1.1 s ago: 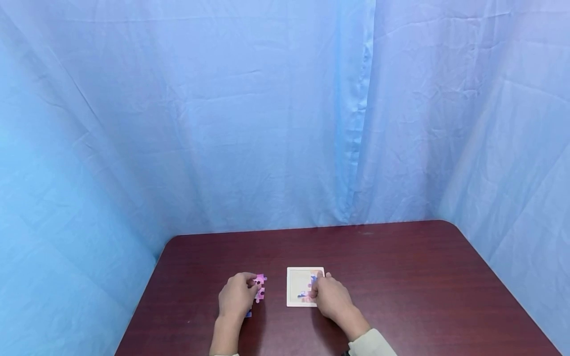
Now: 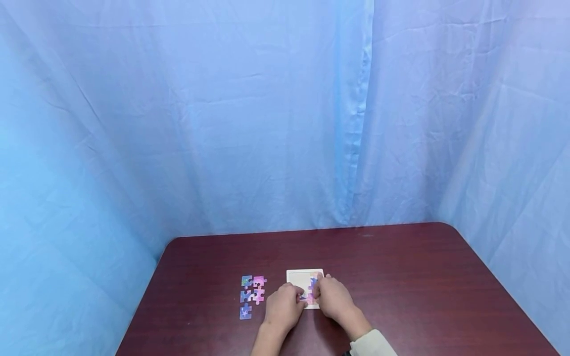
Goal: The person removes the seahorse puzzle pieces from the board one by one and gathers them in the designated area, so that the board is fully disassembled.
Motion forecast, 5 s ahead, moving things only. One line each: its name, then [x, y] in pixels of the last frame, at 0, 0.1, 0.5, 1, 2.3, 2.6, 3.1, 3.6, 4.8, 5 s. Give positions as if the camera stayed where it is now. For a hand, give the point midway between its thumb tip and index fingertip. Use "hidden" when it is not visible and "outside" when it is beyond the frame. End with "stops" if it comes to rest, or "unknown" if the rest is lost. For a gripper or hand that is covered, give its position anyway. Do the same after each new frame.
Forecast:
pink and peach edge puzzle piece: [306, 299] [306, 299] [306, 299] [306, 299] [289, 306] [281, 310] [265, 313] stops
left hand: [309, 295] [309, 295] [309, 296] [309, 297] [294, 303] [285, 305] [267, 305] [265, 302] [310, 284] [314, 280]

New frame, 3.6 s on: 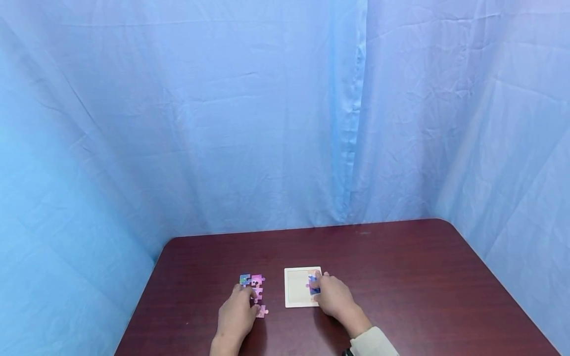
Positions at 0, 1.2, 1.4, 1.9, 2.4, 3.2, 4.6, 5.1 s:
peach corner puzzle piece with blue tab: [312, 275] [312, 275] [312, 275] [314, 274] [313, 274] [312, 273] [274, 275] [270, 277]
left hand: [263, 301] [308, 282] [311, 279] [314, 275] [313, 275] [310, 272] [274, 278] [271, 278]

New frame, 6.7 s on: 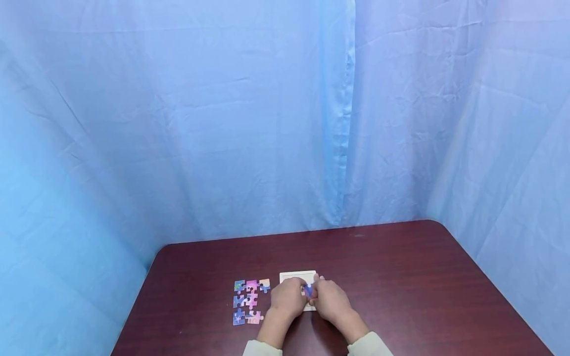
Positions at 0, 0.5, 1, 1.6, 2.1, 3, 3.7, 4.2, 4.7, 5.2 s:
blue puzzle piece with pink tab: [309, 291] [308, 290] [308, 291] [300, 289] [283, 294] [265, 300] stops
left hand: [309, 287] [309, 288] [307, 286] [300, 286] [284, 289] [267, 293] [287, 293] [313, 293] stops

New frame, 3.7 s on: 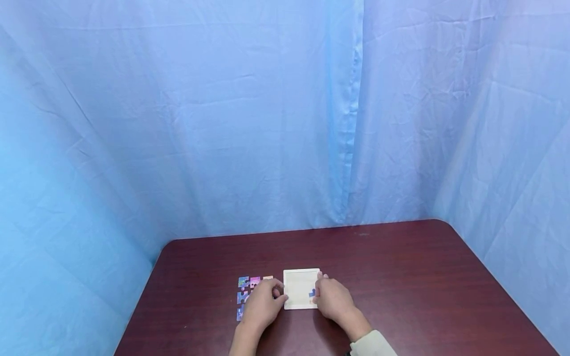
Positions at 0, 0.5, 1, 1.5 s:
left hand: [290, 291] [317, 291] stops

